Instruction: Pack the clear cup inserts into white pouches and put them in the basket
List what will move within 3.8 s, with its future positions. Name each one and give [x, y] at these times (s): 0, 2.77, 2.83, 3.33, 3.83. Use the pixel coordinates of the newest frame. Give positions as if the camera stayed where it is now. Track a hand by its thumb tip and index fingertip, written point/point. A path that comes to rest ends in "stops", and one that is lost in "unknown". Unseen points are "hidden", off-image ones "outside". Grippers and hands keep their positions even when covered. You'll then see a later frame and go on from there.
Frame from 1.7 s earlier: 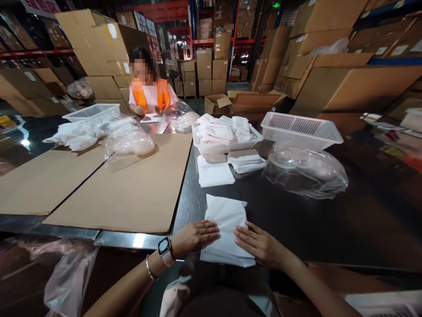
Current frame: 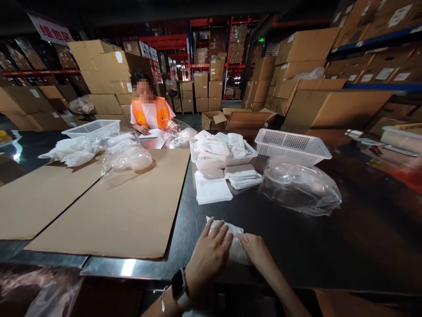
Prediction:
clear cup insert: hidden hidden [296, 191] [275, 222] [257, 219]
left hand: [224, 246]/[229, 235] [213, 205]/[214, 208] [213, 205]/[214, 209] [210, 205]/[213, 207] [209, 204]/[214, 201]
right hand: [238, 234]/[240, 247] [298, 188]/[299, 192] [298, 199]/[298, 201] [282, 236]/[272, 230] [263, 230]/[254, 224]

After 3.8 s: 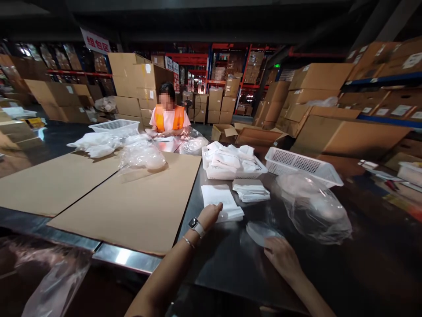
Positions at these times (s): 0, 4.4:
white pouch: [221, 202] [240, 246]
left hand: [216, 211]/[220, 210] [216, 248]/[210, 243]
right hand: [268, 245]/[259, 239] outside

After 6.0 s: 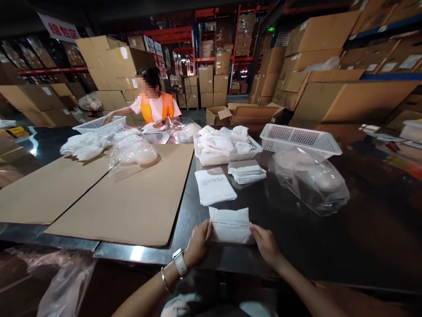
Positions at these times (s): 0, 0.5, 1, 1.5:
white pouch: [230, 225] [229, 226] [226, 220] [226, 171]
left hand: [213, 222]/[216, 232] [210, 219]/[211, 229] [224, 232]/[217, 210] [170, 229]/[173, 216]
right hand: [250, 225]/[251, 239] [242, 215]/[252, 232] [228, 229]/[232, 204] [231, 179]/[223, 175]

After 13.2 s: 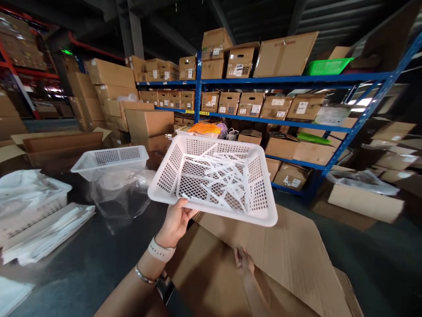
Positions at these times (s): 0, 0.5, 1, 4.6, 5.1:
white basket of paper strips: [212, 179] [241, 254] hidden hidden hidden
left hand: [190, 200]/[186, 191] [218, 251]/[213, 246] outside unknown

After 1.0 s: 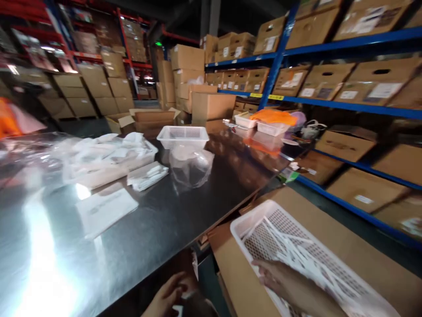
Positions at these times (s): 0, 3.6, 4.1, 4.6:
left hand: [182, 284]/[187, 275] outside outside unknown

